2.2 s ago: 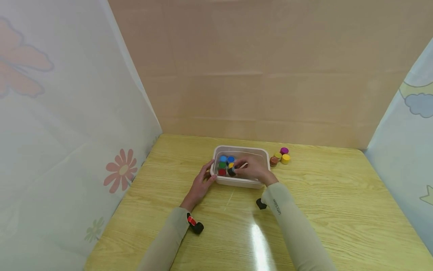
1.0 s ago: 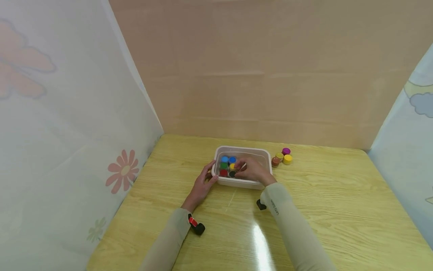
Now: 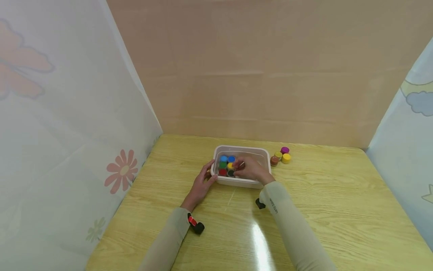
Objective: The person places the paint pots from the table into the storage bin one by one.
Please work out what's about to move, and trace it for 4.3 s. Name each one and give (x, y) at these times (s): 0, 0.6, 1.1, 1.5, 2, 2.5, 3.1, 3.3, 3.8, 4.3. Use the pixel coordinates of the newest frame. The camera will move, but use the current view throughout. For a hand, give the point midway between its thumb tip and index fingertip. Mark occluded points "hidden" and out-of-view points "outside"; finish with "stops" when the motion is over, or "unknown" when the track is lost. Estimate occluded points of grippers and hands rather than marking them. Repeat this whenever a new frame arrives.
brown-lidded paint pot: (274, 160) (274, 160) (274, 160) (275, 160) (275, 163) (276, 164) (279, 162) (280, 158) (278, 150) (277, 149)
right hand: (237, 172) (249, 156) (278, 152) (278, 159) (277, 164) (277, 166) (279, 164) (281, 158) (280, 149) (275, 148)

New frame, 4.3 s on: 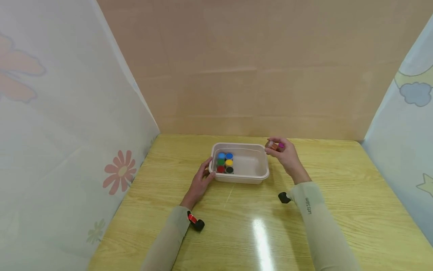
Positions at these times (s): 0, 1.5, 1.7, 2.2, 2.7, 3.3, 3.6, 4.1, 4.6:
brown-lidded paint pot: (273, 145) (244, 150) (243, 152) (242, 154) (239, 156) stops
right hand: (270, 145) (244, 151) (243, 152) (242, 154) (239, 157) (239, 160) (239, 159) (240, 158) (243, 152)

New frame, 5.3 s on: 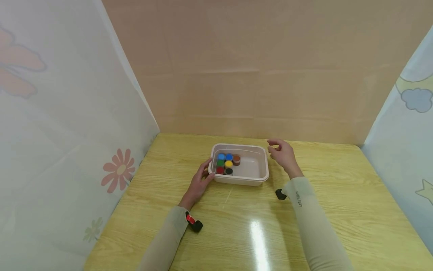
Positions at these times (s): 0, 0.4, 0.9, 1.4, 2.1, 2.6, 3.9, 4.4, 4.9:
mustard-lidded paint pot: hidden (275, 154) (275, 153) (272, 157) (272, 150) (273, 144) (272, 138) (266, 142) (254, 149)
right hand: (273, 145) (278, 150) (277, 153) (275, 157) (275, 150) (277, 144) (274, 136) (266, 140) (256, 147)

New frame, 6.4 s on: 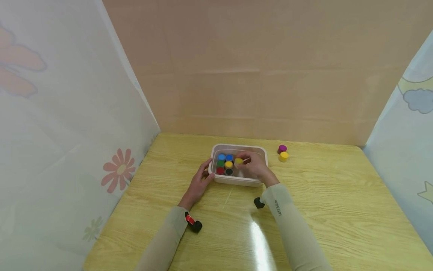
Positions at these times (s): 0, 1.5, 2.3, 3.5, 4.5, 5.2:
right hand: (240, 163) (241, 170) (241, 167) (246, 155) (284, 143) (285, 147)

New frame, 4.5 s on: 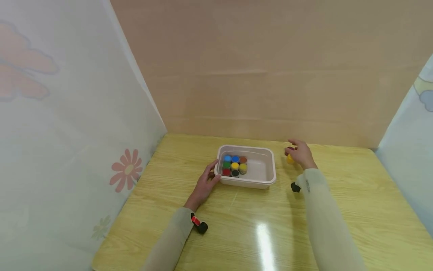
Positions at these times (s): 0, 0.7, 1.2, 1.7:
purple-lidded paint pot: (289, 151) (291, 149) (292, 144) (288, 140)

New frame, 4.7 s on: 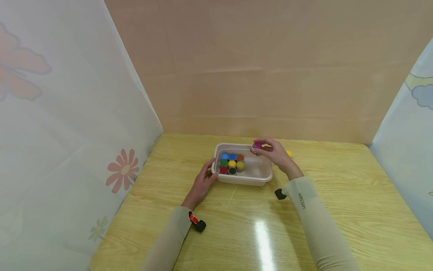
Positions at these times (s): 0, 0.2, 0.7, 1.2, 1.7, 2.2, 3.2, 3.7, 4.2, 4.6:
purple-lidded paint pot: (256, 147) (253, 149) (248, 156) (243, 163) (243, 168) (242, 169) stops
right hand: (258, 146) (256, 149) (251, 156) (245, 165) (245, 171) (244, 173) (243, 174) (243, 173) (250, 162) (268, 147)

